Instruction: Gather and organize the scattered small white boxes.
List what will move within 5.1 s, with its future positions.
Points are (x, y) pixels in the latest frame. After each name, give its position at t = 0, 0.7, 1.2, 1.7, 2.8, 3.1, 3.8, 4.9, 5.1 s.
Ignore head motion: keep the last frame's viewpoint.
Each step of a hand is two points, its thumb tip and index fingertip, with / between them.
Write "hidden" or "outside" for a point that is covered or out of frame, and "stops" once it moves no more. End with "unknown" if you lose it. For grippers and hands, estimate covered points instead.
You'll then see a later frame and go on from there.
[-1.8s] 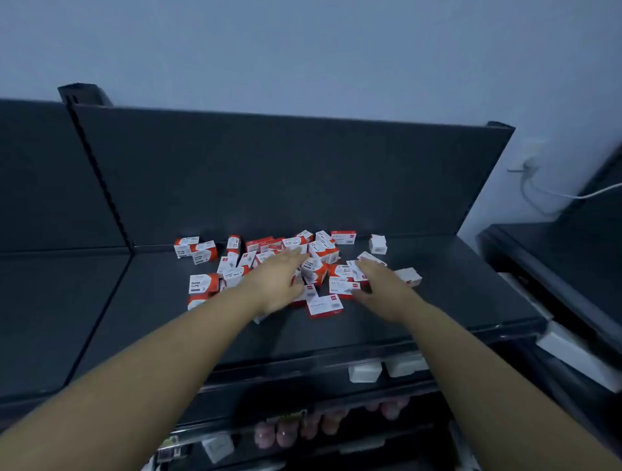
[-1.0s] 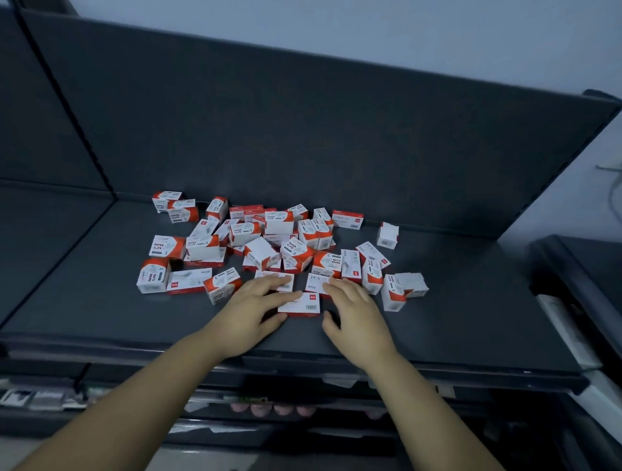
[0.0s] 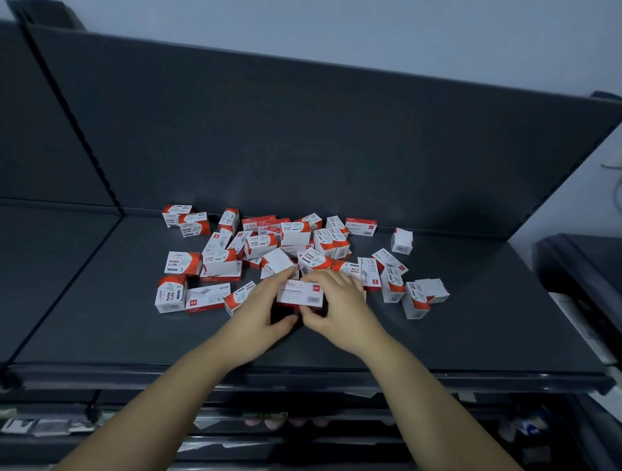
stack of flat white and red staple boxes: (300, 294) (310, 304) (308, 304) (308, 303) (308, 305) (294, 298) outside outside outside
stack of flat white and red staple boxes: (352, 300) (352, 300) (352, 300) (352, 300) (364, 304) (345, 290) outside outside outside
left hand: (296, 316)/(293, 266) (305, 315)/(307, 285) (304, 316)/(305, 285) (304, 316)/(305, 286) (304, 317)/(308, 288) (290, 316)/(292, 278) outside outside outside
right hand: (302, 305)/(300, 278) (316, 315)/(311, 287) (373, 293)/(367, 276) (360, 280)/(374, 265) (361, 317)/(358, 288) (345, 306)/(342, 274) (97, 304)/(72, 267) outside outside

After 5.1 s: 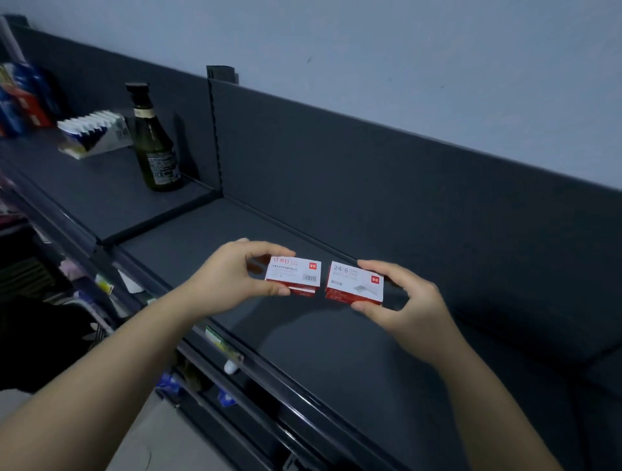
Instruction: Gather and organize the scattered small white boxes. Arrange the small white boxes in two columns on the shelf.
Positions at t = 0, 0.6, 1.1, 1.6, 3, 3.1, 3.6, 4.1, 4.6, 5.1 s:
stack of flat white and red staple boxes: (294, 274) (247, 245) (254, 247) (284, 241) (291, 236) (291, 236) (291, 236) hidden hidden hidden
stack of flat white and red staple boxes: (355, 284) (286, 263) (292, 270) (309, 256) (315, 250) (315, 250) (315, 250) hidden hidden hidden
left hand: (289, 295)/(298, 257) (233, 256)/(245, 230) (245, 256)/(251, 238) (276, 243)/(282, 228) (334, 298)/(349, 269) (354, 316)/(370, 284) (479, 396)/(499, 353) outside outside outside
right hand: (357, 309)/(359, 266) (283, 280)/(289, 242) (284, 281)/(300, 259) (304, 262)/(317, 251) (383, 338)/(414, 313) (409, 362)/(441, 333) outside/(619, 448) outside outside outside

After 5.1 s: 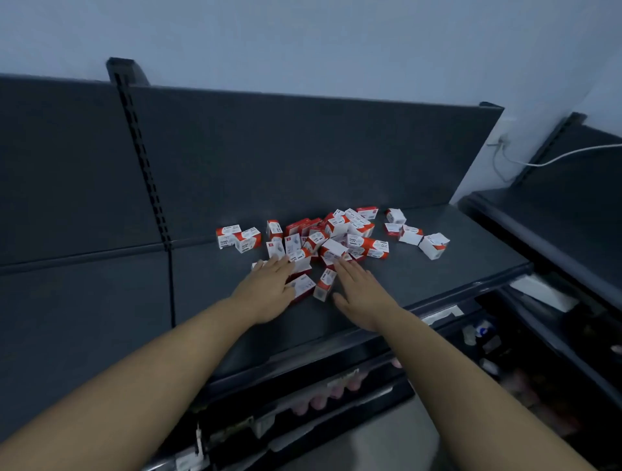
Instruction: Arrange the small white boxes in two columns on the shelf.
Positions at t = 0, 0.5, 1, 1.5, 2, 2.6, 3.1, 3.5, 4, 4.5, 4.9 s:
stack of flat white and red staple boxes: (302, 286) (307, 279) (314, 283) (316, 285) (316, 285) (320, 285) (303, 284) (294, 284) stops
stack of flat white and red staple boxes: hidden (294, 244) (294, 244) (294, 244) (294, 244) (294, 244) (294, 244) (294, 242) (317, 278) (323, 286) (325, 285)
white and orange paper clip box: (325, 285) (321, 286) (358, 275) (372, 261) stops
white and orange paper clip box: (299, 260) (299, 260) (299, 260) (294, 259) (263, 263) stops
left hand: (292, 282)/(293, 257) (299, 295)/(307, 283) (309, 293)/(317, 283) (292, 259)/(285, 248) (258, 267)/(247, 254) (311, 295)/(294, 253) (304, 300)/(298, 275) (301, 298)/(293, 277) (298, 302)/(293, 285) stops
right hand: (333, 290)/(337, 257) (320, 291)/(320, 264) (358, 280)/(360, 254) (363, 261)/(361, 240) (303, 275)/(287, 257) (317, 272)/(311, 256) (310, 283)/(298, 271) (289, 262)/(287, 246) (331, 284)/(322, 286) (317, 267)/(311, 257) (328, 294)/(323, 271)

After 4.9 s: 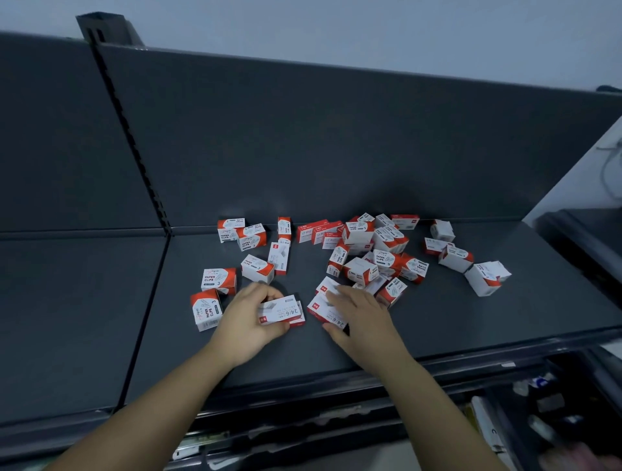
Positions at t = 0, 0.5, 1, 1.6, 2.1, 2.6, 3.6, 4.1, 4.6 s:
stack of flat white and red staple boxes: (281, 311) (286, 316) (287, 316) (287, 317) (286, 316) (223, 302) outside outside outside
stack of flat white and red staple boxes: (327, 307) (345, 326) (337, 329) (338, 317) (343, 310) (309, 308) (38, 394) outside outside
left hand: (288, 326)/(284, 306) (291, 330)/(296, 305) (293, 330)/(298, 304) (292, 331)/(297, 305) (292, 330)/(293, 300) (239, 318)/(238, 287) outside outside outside
right hand: (326, 320)/(328, 289) (346, 348)/(335, 324) (341, 345)/(334, 333) (337, 331)/(334, 314) (339, 322)/(338, 295) (307, 322)/(302, 291) (64, 408)/(35, 368) outside outside

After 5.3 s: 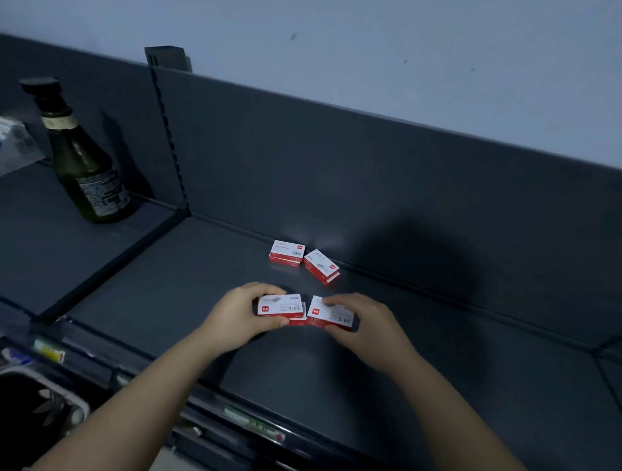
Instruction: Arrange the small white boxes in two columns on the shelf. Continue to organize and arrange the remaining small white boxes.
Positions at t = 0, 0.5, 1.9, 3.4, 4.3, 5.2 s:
stack of flat white and red staple boxes: (281, 307) (271, 273) (279, 265) hidden hidden hidden
stack of flat white and red staple boxes: (330, 314) (308, 290) (313, 279) hidden hidden hidden
left hand: (287, 324)/(288, 298) (276, 288)/(280, 264) (379, 320)/(382, 279) outside outside outside
right hand: (327, 327)/(322, 302) (302, 302)/(308, 281) (418, 341)/(433, 307) outside outside outside

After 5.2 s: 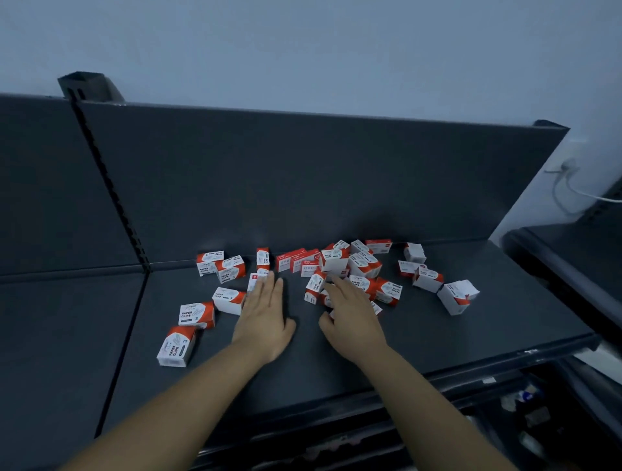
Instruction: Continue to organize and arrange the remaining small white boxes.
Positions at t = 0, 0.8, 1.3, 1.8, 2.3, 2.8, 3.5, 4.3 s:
stack of flat white and red staple boxes: (257, 281) (261, 306) (259, 313) (262, 309) (264, 313) stops
stack of flat white and red staple boxes: (295, 259) (295, 259) (295, 259) (295, 259) (295, 259) (294, 257) (286, 248) (297, 342)
left hand: (291, 312)/(278, 272) (260, 322)/(267, 293) (255, 327)/(254, 285) (270, 325)/(256, 288) (262, 327)/(265, 302) (262, 327)/(264, 302) (264, 326)/(265, 301) (263, 329)/(264, 307)
right hand: (325, 310)/(324, 278) (308, 268)/(304, 256) (293, 268)/(283, 260) (278, 297)/(281, 291) (285, 266)/(280, 253) (294, 266)/(303, 279) (281, 252)/(287, 236) (296, 354)/(298, 332)

